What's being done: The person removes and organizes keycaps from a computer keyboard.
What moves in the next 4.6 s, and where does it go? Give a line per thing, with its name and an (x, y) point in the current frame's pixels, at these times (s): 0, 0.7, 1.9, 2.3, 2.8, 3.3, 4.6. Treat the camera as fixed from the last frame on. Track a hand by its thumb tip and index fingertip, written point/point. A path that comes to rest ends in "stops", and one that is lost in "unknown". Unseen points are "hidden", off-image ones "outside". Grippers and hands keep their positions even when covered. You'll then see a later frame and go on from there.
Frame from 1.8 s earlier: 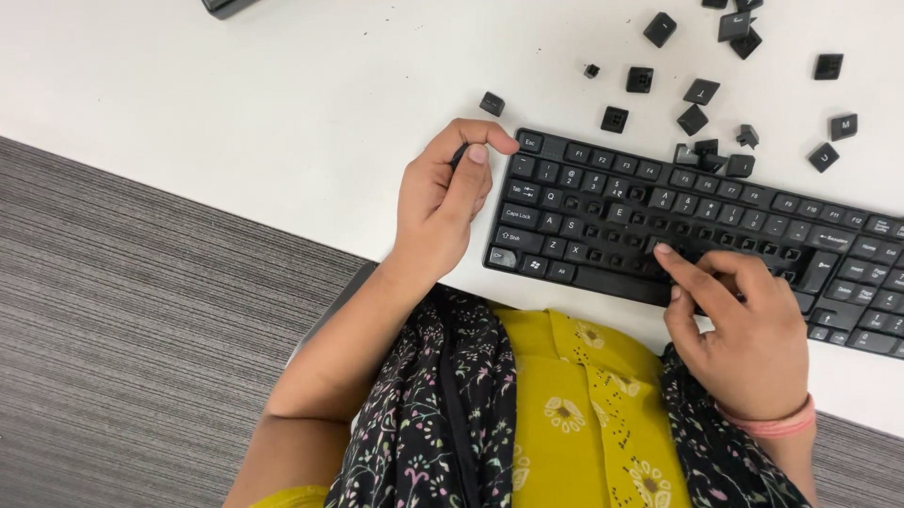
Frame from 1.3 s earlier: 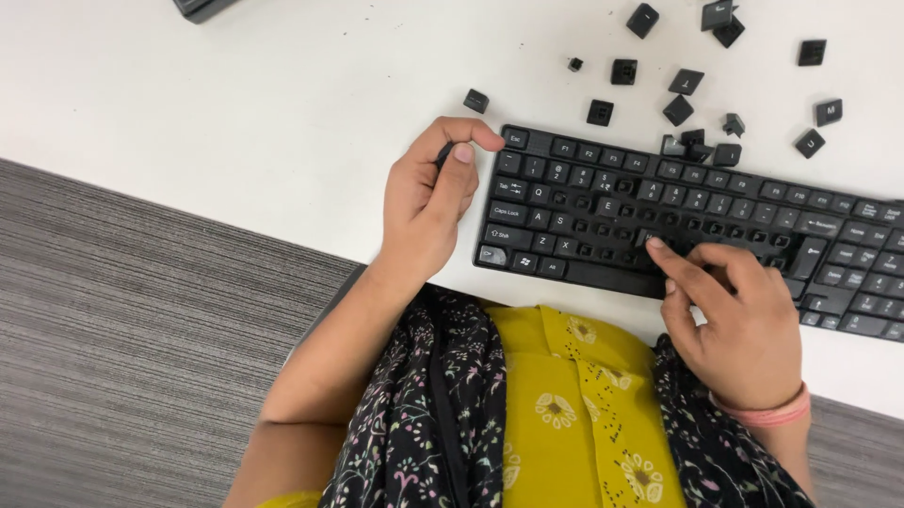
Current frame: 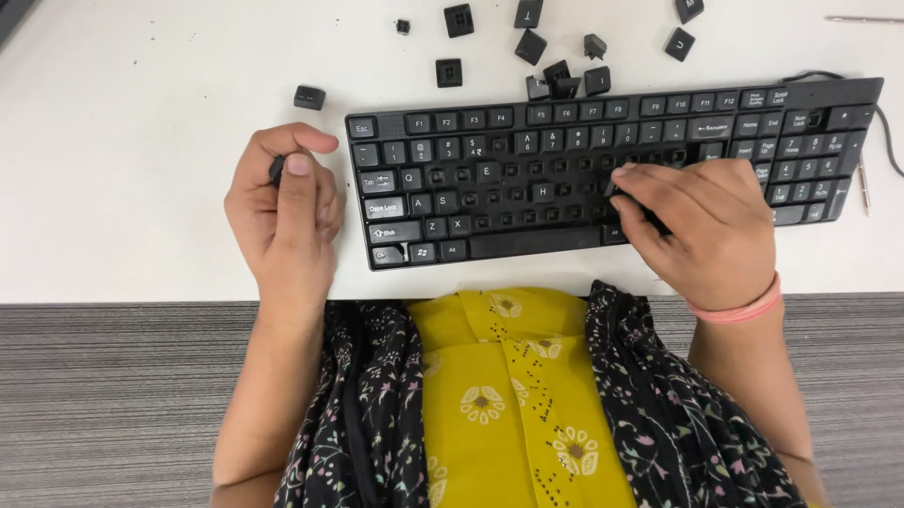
handful of black keycaps: (277, 169) (288, 178) (490, 266) (493, 269) (482, 258) stops
black L keycap: (612, 186) (568, 218) (603, 190) stops
left hand: (300, 151)/(325, 151) (303, 164)/(337, 151) (484, 203)/(561, 191) (466, 196)/(559, 182) (463, 195)/(546, 176) (427, 183)/(528, 142) (434, 203)/(531, 151)
right hand: (622, 194)/(624, 171) (608, 207)/(612, 205) (629, 233)/(634, 205) (507, 304)/(490, 278) (492, 299)/(482, 280) (527, 273)/(536, 245) (549, 251)/(564, 233)

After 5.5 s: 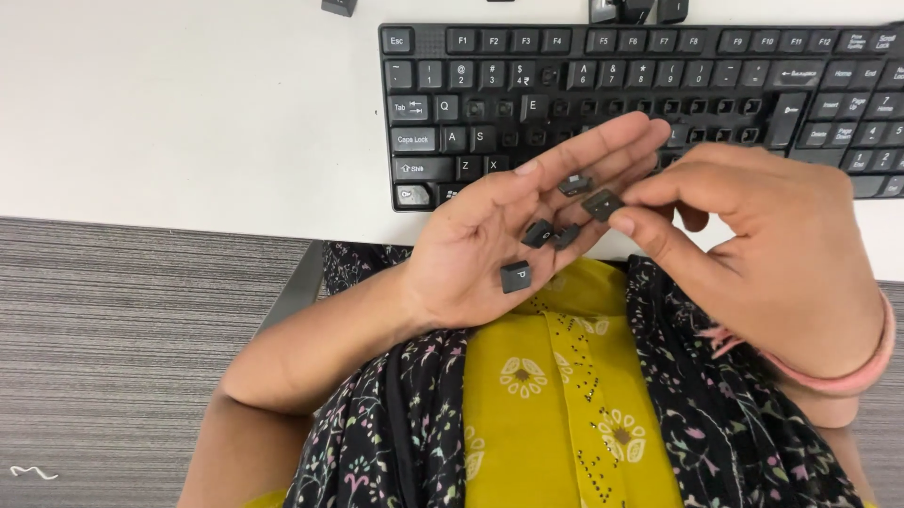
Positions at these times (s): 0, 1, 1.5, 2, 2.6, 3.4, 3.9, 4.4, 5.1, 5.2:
handful of black keycaps: (551, 230) (393, 175) (310, 164) (339, 190) (317, 192) (216, 157) (222, 156) (237, 141) (243, 133) (242, 134)
black square keycap: hidden hidden hidden outside outside outside outside (718, 3) (605, 36) (594, 33)
left hand: (538, 170)/(626, 136) (371, 120)/(428, 38) (229, 95)/outside (268, 121)/(338, 36) (260, 137)/(331, 61) (106, 105)/(144, 20) (110, 103)/(147, 18) (140, 86)/(180, 9) (151, 83)/(181, 0) (147, 85)/(179, 1)
right hand: (623, 219)/(636, 200) (708, 85)/(716, 56) outside outside outside outside outside (736, 28)/outside (617, 43)/(596, 10) (604, 40)/(573, 10)

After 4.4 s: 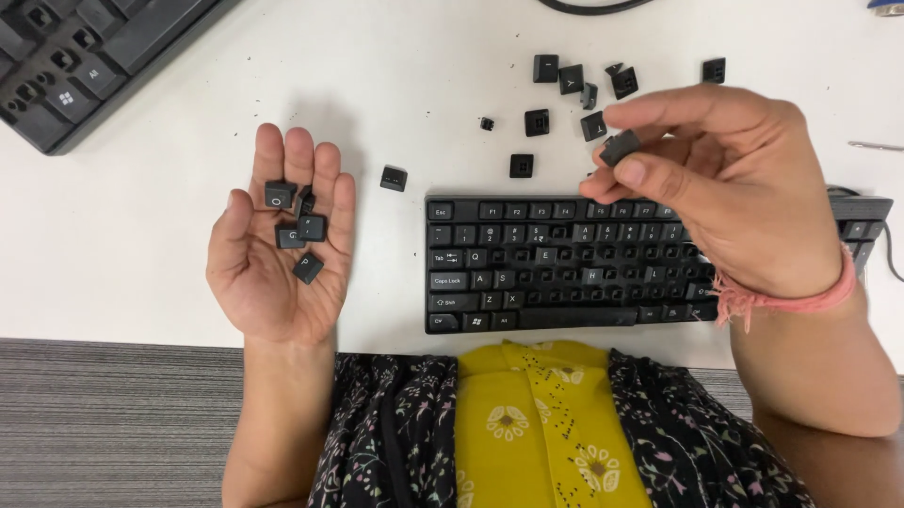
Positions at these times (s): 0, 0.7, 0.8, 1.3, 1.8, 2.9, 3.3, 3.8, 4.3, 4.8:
handful of black keycaps: (297, 229) (299, 223) (298, 224) (306, 233) (318, 234) (344, 261) (345, 249) (352, 241) (365, 260) (320, 262)
black semicolon keycap: (394, 178) (394, 178) (394, 178) (388, 191) (390, 202) (354, 229) (357, 204) (403, 178) (471, 223) (400, 212)
black square keycap: (620, 147) (558, 160) (551, 159) hidden hidden hidden hidden hidden hidden hidden
left hand: (238, 192)/(276, 147) (242, 190)/(275, 141) (240, 191)/(274, 141) (246, 199)/(285, 133) (264, 202)/(307, 137) (308, 223)/(383, 174) (317, 209)/(395, 173) (328, 198)/(425, 170) (340, 210)/(443, 183) (303, 231)/(391, 193)
right hand: (626, 163)/(615, 115) (563, 167)/(547, 147) (554, 165)/(532, 148) (402, 208)/(388, 175) (415, 198)/(399, 185) (404, 224)/(376, 209) (409, 227)/(390, 190) (437, 208)/(439, 157) (527, 242)/(501, 194) (457, 239)/(430, 194)

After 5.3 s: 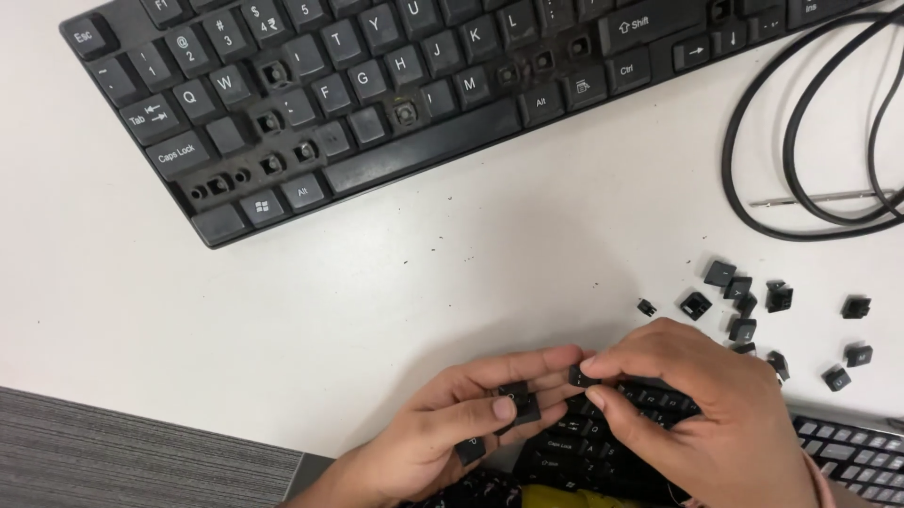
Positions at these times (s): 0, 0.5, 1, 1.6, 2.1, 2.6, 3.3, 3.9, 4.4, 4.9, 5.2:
black keyboard with missing keys: (742, 454) (742, 454) (742, 454) (742, 454) (742, 454) (742, 454) (742, 454) (742, 454) (742, 454) (742, 409) (732, 393)
handful of black keycaps: (506, 415) (515, 429) (511, 424) (512, 396) (515, 395) (526, 387) (526, 399) (547, 411) (575, 430) (558, 405) (532, 426)
black semicolon keycap: (581, 375) (588, 381) (697, 430) (802, 476) (787, 473) (809, 483) (798, 478) (798, 466) stops
left hand: (514, 396)/(567, 358) (520, 406)/(574, 366) (520, 397)/(561, 316) (531, 369)/(565, 288) (516, 362)/(576, 303) (536, 356)/(587, 297) (523, 370)/(580, 318) (551, 396)/(595, 338) (589, 399)/(619, 356) (541, 385)/(599, 370) (521, 377)/(556, 416)
right hand: (598, 397)/(594, 365) (600, 402)/(611, 362) (902, 466)/(903, 430) (811, 492)/(843, 487) (800, 483)/(826, 503) (828, 506)/(837, 494) (812, 488)/(832, 499) outside outside (852, 507)/(866, 503) (826, 495)/(844, 493)

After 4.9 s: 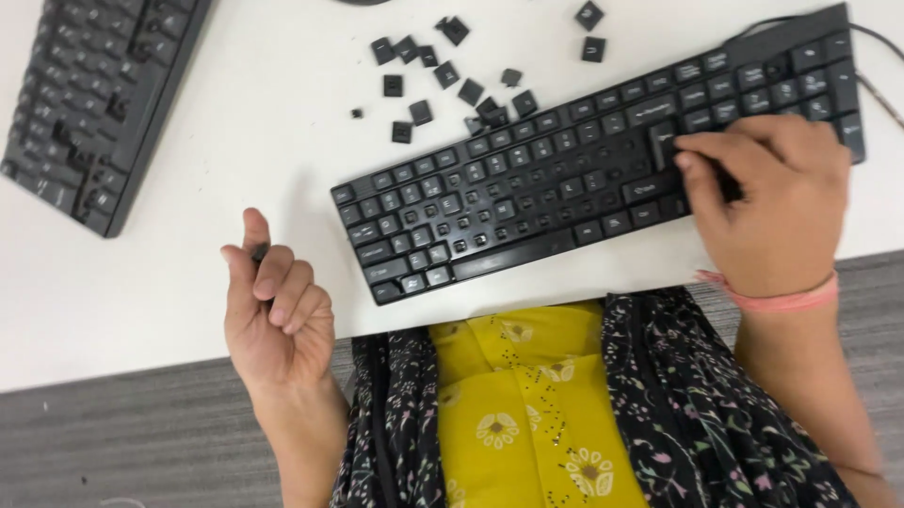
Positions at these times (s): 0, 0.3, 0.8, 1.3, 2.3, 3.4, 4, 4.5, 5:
black keyboard with missing keys: (582, 172) (589, 168) (572, 132) stops
handful of black keycaps: (261, 258) (260, 283) (214, 295) (219, 96) (198, 87) hidden hidden hidden hidden
left hand: (227, 251)/(257, 217) (221, 255)/(252, 264) (164, 244)/(200, 263) (171, 27)/(231, 55) (163, 24)/(202, 15) outside outside outside outside/(55, 190)
right hand: (696, 175)/(690, 161) (696, 185)/(697, 169) (660, 173)/(691, 149) (656, 152)/(666, 139) (663, 141)/(659, 105) outside outside outside outside

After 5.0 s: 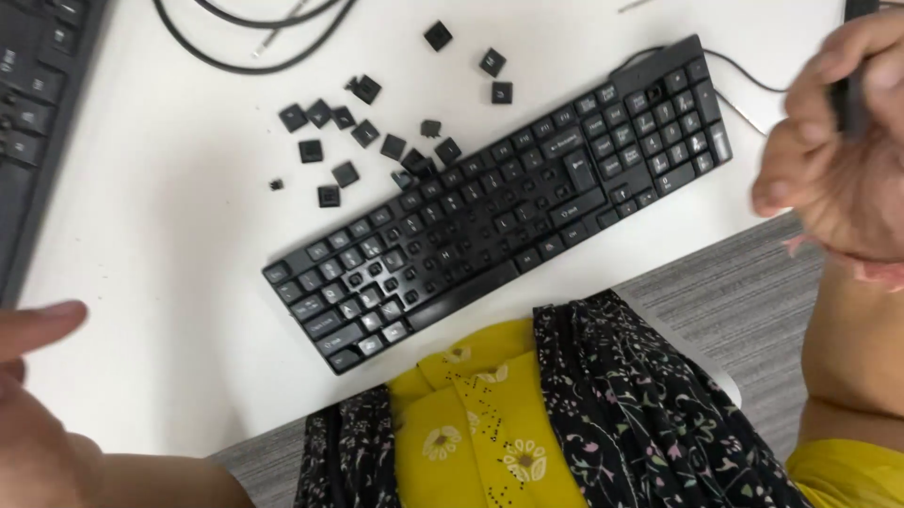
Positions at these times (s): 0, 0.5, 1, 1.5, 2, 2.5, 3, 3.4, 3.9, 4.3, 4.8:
black keyboard with missing keys: (508, 209) (508, 209) (491, 228) (498, 222) (501, 210) stops
black Enter keycap: (579, 171) (560, 178) hidden hidden hidden (541, 22) (541, 22) hidden hidden hidden hidden
black Enter keycap: (852, 85) hidden hidden hidden hidden hidden (591, 166) (556, 149) (557, 156) (540, 153) (543, 150)
left hand: outside/(52, 354) (259, 279)/(277, 246) (250, 304)/(258, 260) (253, 314)/(244, 266) (253, 323)/(250, 277) (229, 299)/(242, 248) (232, 283)/(241, 236) (238, 278)/(254, 239) stops
right hand: (848, 98)/(801, 113) (612, 179)/(558, 171) (568, 186)/(530, 189) (572, 188)/(539, 192) (537, 157)/(555, 145) (633, 4)/(592, 6) (590, 173)/(591, 144) (553, 172)/(567, 169) (553, 186)/(559, 171) (546, 184)/(542, 164) (548, 169)/(542, 154)

